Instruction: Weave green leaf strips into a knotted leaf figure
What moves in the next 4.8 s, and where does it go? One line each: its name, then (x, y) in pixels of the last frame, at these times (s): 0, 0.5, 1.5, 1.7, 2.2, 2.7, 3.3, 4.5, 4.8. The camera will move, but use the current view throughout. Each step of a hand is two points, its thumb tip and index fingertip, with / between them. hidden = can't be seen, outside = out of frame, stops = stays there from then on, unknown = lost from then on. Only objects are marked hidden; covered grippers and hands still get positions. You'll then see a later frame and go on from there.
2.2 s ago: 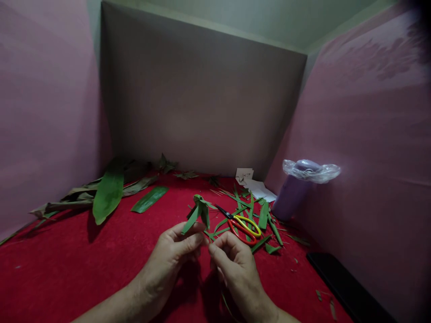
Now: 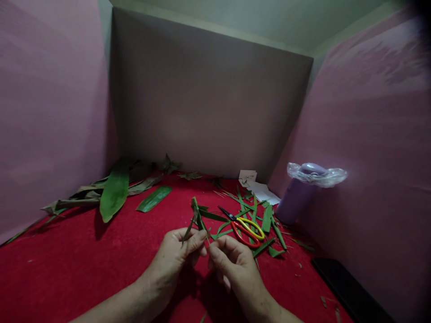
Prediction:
woven green leaf figure: (197, 218) (202, 221) (205, 229) (206, 229) (203, 225) (203, 221) (207, 228) (211, 243) (213, 250)
thin wooden toothpick: (208, 241) (209, 247) hidden hidden hidden (220, 239) hidden hidden hidden
left hand: (207, 231)/(205, 253) (210, 236)/(205, 239) (210, 235)/(205, 242) (207, 236)/(204, 241) (210, 235)/(203, 242) (204, 228)/(200, 234) (207, 235)/(208, 241) (206, 240)/(222, 249) (211, 240)/(215, 249)
right hand: (208, 246)/(210, 255) (205, 250)/(212, 260) (205, 254)/(212, 263) (204, 256)/(211, 264) (203, 258)/(211, 264) (222, 241)/(217, 266) (223, 227)/(222, 233) (223, 236)/(217, 239) (222, 245)/(214, 246)

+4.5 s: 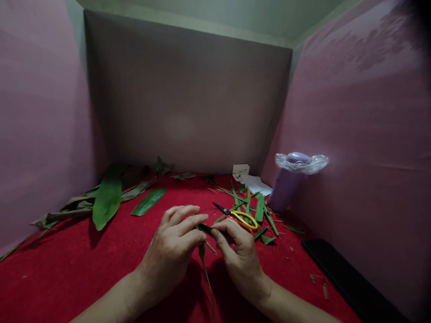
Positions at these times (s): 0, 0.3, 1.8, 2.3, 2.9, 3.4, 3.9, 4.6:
woven green leaf figure: (203, 239) (205, 246) (195, 259) (196, 258) stops
left hand: (198, 236)/(213, 243) (203, 236)/(207, 244) (206, 240)/(199, 246) (206, 242)/(201, 247) (206, 239)/(201, 242) (207, 244)/(204, 242) (207, 240)/(206, 243) (205, 235)/(206, 247)
right hand: (214, 231)/(209, 234) (213, 240)/(205, 241) (207, 236)/(214, 247) (206, 237)/(212, 246) (208, 236)/(215, 245) (208, 235)/(216, 245) (207, 238)/(210, 243) (208, 235)/(212, 243)

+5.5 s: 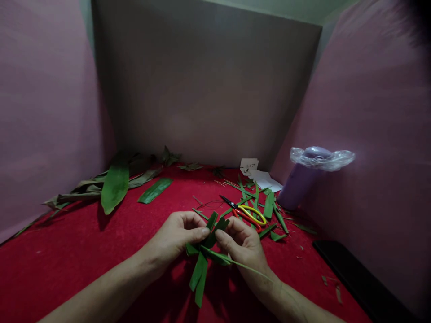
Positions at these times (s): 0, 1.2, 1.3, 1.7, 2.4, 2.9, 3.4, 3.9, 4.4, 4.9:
woven green leaf figure: (203, 249) (208, 250) (208, 250) (207, 251) (211, 253) (208, 250) (208, 248) (207, 246) (198, 234) (195, 228)
red and yellow handled scissors: (244, 213) (244, 213) (244, 213) (244, 213) (244, 213) (244, 213) (244, 213) (244, 213) (233, 202) (237, 212)
left hand: (215, 231)/(207, 233) (217, 235)/(212, 238) (218, 234)/(213, 238) (218, 234)/(213, 241) (218, 237)/(212, 241) (208, 210)/(209, 226) (218, 235)/(216, 232) (216, 231)/(213, 240) (207, 218)/(201, 224) (203, 214)/(198, 219)
right hand: (216, 230)/(221, 238) (212, 229)/(221, 239) (213, 228)/(220, 237) (213, 230)/(218, 236) (217, 229)/(223, 237) (220, 228)/(223, 235) (217, 230)/(221, 235) (215, 225)/(219, 234) (236, 207)/(233, 211) (246, 217)/(238, 208)

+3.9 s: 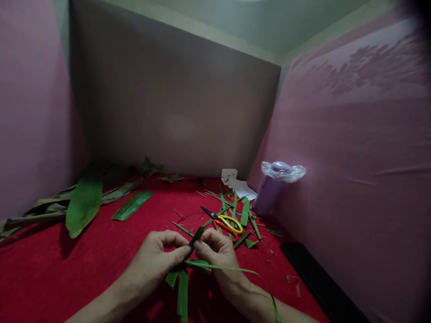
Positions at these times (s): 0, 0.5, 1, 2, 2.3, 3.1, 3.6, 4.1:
woven green leaf figure: (187, 263) (178, 251) (175, 246) (166, 229) (169, 231) (175, 245) stops
red and yellow handled scissors: (222, 223) (213, 213) (217, 222) (202, 240) (206, 234) (200, 212) (194, 219) (196, 216)
left hand: (195, 247)/(192, 255) (187, 234)/(181, 241) (183, 230)/(179, 236) (171, 214)/(168, 220) (175, 217)/(171, 222) (186, 230)/(181, 235) stops
right hand: (194, 241)/(198, 249) (215, 220)/(213, 224) (225, 228)/(218, 220) (201, 253)/(194, 235) (197, 240)/(199, 227) (189, 226)/(197, 210) (179, 237)/(190, 217) (182, 237)/(191, 220)

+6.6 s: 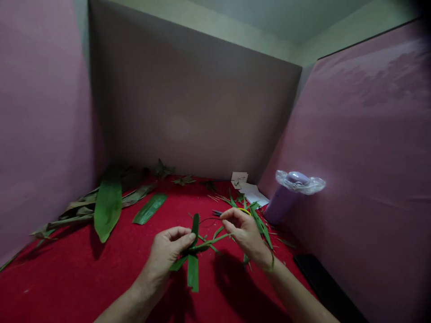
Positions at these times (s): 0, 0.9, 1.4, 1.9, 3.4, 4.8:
woven green leaf figure: (193, 251) (199, 259) (199, 258) (200, 260) stops
left hand: (199, 233)/(196, 237) (206, 243)/(201, 246) (205, 242)/(202, 244) (205, 243)/(204, 243) (204, 245)/(204, 248) (206, 247)/(205, 248)
right hand: (224, 222)/(221, 224) (217, 254)/(214, 253) (217, 254)/(215, 252) (216, 256)/(214, 255) (214, 257)/(212, 261) (213, 257)/(212, 261)

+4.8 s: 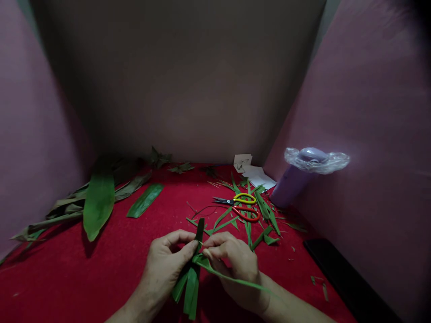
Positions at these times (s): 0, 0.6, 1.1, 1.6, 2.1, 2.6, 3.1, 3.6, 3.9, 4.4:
left hand: (201, 243)/(201, 244) (201, 242)/(200, 241) (201, 243)/(201, 243) (202, 240)/(200, 239) (201, 241)/(201, 238) (201, 243)/(202, 240) (201, 241)/(201, 237) (201, 241)/(199, 235) (202, 239)/(202, 244) (201, 241)/(200, 243)
right hand: (210, 255)/(207, 261) (212, 254)/(208, 258) (210, 252)/(210, 258) (213, 241)/(216, 251) (212, 249)/(212, 257) (209, 249)/(211, 261) (212, 246)/(205, 251) (213, 245)/(208, 254) (213, 244)/(210, 250) (214, 243)/(211, 251)

